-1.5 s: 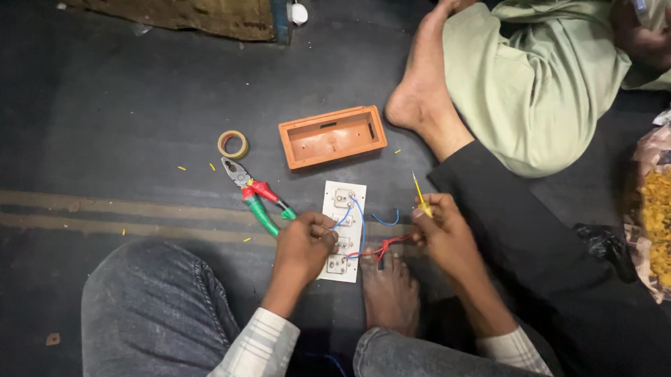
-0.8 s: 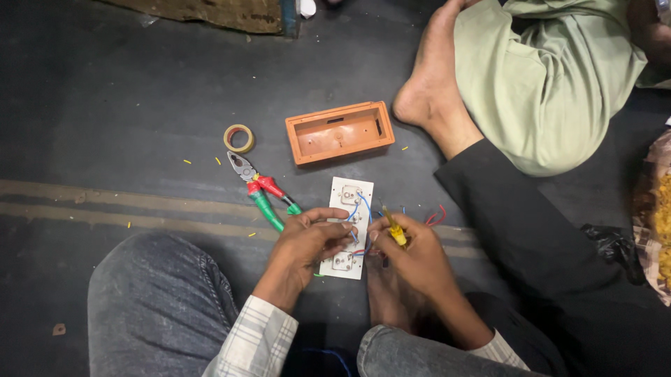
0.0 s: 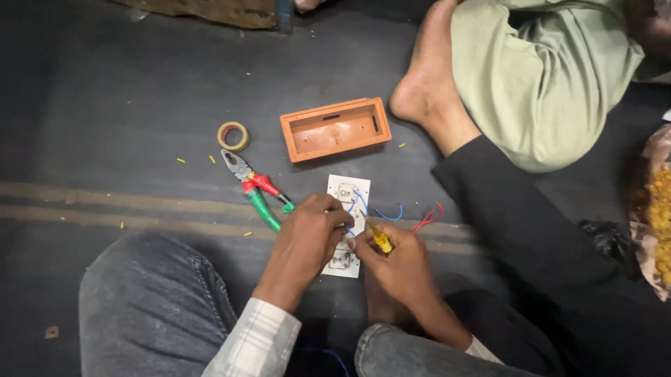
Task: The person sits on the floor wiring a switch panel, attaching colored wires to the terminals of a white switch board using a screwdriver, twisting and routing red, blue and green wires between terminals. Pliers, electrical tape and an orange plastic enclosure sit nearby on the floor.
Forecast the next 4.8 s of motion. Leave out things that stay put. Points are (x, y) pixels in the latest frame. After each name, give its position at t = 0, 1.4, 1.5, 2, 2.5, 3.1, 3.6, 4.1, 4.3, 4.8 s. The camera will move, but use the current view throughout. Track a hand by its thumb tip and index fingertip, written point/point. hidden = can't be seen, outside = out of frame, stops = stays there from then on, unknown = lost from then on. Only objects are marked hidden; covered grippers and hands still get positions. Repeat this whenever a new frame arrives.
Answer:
yellow screwdriver: (377, 235) (398, 200) (400, 198) (410, 192) (405, 202) (400, 203) (402, 203) (408, 202) (403, 206) (398, 207)
short blue wire: (351, 206) (371, 197) stops
left hand: (342, 231)/(351, 221) (345, 220)/(338, 205) (344, 223)/(339, 207) (340, 222)/(339, 200) (340, 223)/(341, 202) stops
right hand: (355, 243)/(362, 247) (376, 212)/(377, 215) (379, 210)/(378, 210) (380, 204)/(384, 204) (379, 204)/(384, 197) (374, 205)/(380, 203) (377, 207)/(381, 207) (376, 202)/(376, 201) (371, 205)/(373, 203) (369, 206)/(371, 202)

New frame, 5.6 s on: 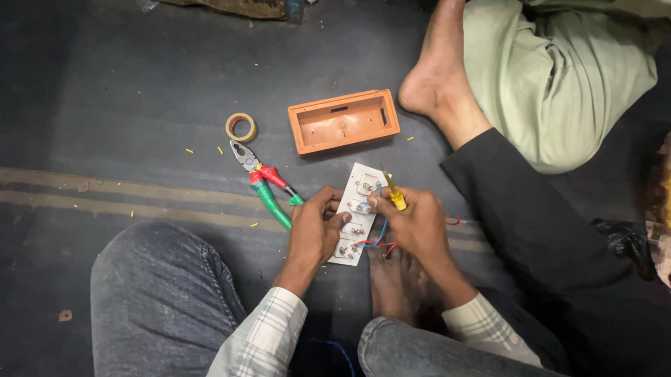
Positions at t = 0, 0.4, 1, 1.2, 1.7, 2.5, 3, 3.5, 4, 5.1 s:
yellow screwdriver: (394, 193) (386, 190) (386, 195) (386, 197) (383, 195) (387, 194) (391, 193) (431, 221) (409, 219) (398, 214)
left hand: (348, 215)/(348, 200) (346, 215)/(345, 200) (353, 218)/(350, 201) (354, 218)/(351, 202) (352, 219)/(351, 203) (354, 219)/(352, 202) (363, 211)/(355, 202) stops
right hand: (372, 200)/(375, 200) (372, 199)/(376, 192) (371, 201)/(371, 193) (371, 204)/(371, 196) (368, 205)/(368, 197) (368, 209)/(367, 204) (374, 207)/(375, 198) (425, 228)/(428, 214) (406, 223)/(407, 213) (393, 220)/(399, 202)

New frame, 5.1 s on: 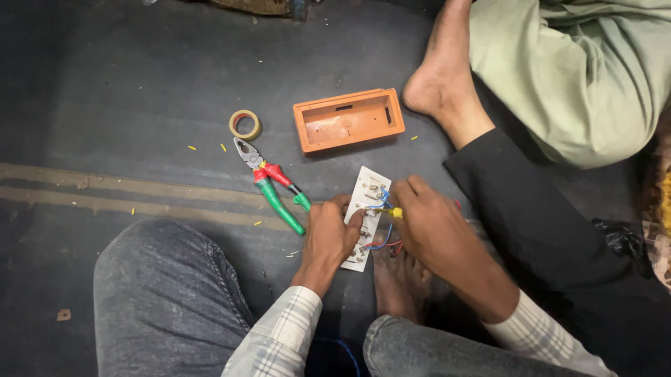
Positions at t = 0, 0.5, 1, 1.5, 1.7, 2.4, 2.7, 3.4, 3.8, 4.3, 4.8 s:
white switch board: (364, 218) (364, 218) (364, 220) (364, 219) (364, 219) (364, 219) (365, 219) (364, 220) (363, 219) (361, 219) (348, 221)
yellow screwdriver: (396, 213) (397, 211) (385, 208) (379, 209) (392, 214) (394, 209) (380, 209) (391, 211) (388, 210) (488, 177) (394, 204)
left hand: (361, 212)/(355, 202) (360, 210)/(354, 198) (358, 209)/(352, 199) (360, 210)/(354, 200) (361, 211)/(354, 200) (359, 210)/(353, 200) (360, 210)/(354, 199) (359, 211)/(353, 200) (359, 210)/(353, 201) (355, 212)/(349, 202) (341, 215)/(332, 210)
right hand: (391, 219)/(397, 201) (394, 217)/(402, 206) (390, 213)/(405, 216) (385, 212)/(402, 214) (392, 222)/(391, 200) (386, 212)/(399, 210) (385, 211)/(406, 213) (381, 216)/(393, 205) (388, 217)/(388, 202) (499, 176)/(504, 164) (384, 214)/(391, 200)

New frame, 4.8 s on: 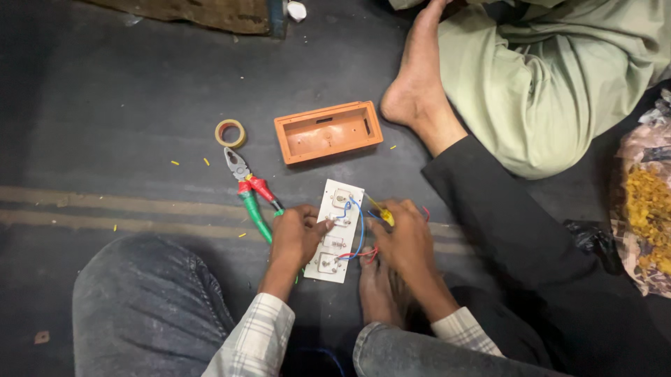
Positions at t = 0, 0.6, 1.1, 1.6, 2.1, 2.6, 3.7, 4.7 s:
yellow screwdriver: (383, 213) (387, 212) (422, 233) (396, 249) (388, 237) (405, 216) (402, 214) (396, 215)
short blue wire: hidden hidden (367, 235) (353, 233) (348, 239) (330, 233) (325, 225) (324, 226)
left hand: (331, 225)/(322, 221) (317, 216)/(310, 207) (362, 233)/(366, 227) (346, 233)/(345, 230) (343, 251)/(348, 254) (327, 243)/(328, 243) (326, 237)/(326, 243) (324, 237)/(325, 242)
right hand: (373, 223)/(380, 209) (381, 216)/(391, 208) (373, 237)/(368, 238) (368, 238)/(357, 220) (364, 237)/(359, 225) (375, 220)/(374, 196) (371, 215)/(369, 197) (368, 219)/(366, 201)

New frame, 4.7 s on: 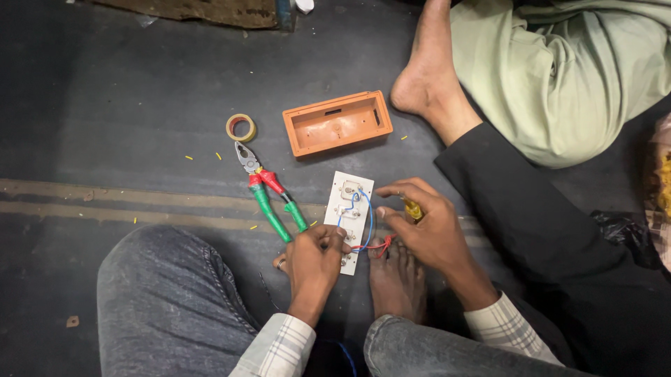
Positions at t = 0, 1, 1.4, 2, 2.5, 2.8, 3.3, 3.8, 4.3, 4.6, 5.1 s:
yellow screwdriver: (412, 208) (364, 222) (370, 205) (382, 212) (383, 220) (381, 220) (381, 221) (378, 222) (374, 225) stops
short blue wire: (340, 220) (342, 214) (347, 226) (355, 243) hidden hidden hidden hidden hidden hidden hidden
left hand: (339, 231)/(341, 236) (345, 227)/(349, 229) (355, 232)/(350, 233) (342, 217)/(337, 213) (339, 225)/(334, 221) stops
right hand: (383, 213)/(381, 195) (351, 222)/(358, 218) (352, 215)/(360, 214) (362, 220)/(367, 221) (361, 221)/(366, 221) stops

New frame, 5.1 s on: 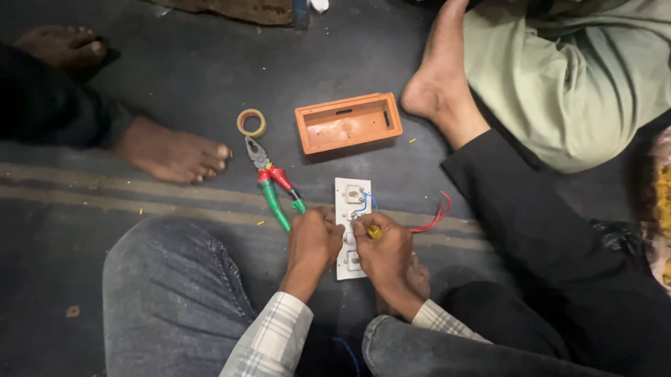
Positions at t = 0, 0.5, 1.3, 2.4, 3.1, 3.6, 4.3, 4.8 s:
yellow screwdriver: (372, 230) (381, 227) (410, 224) (392, 224) (386, 218) (383, 222) stops
right hand: (356, 223)/(362, 222) (362, 219)/(367, 220) (407, 233)/(417, 218) (396, 231)/(388, 219) (381, 224)/(388, 215) (379, 231)/(379, 219) (384, 223)/(393, 215) (382, 228)/(382, 214)

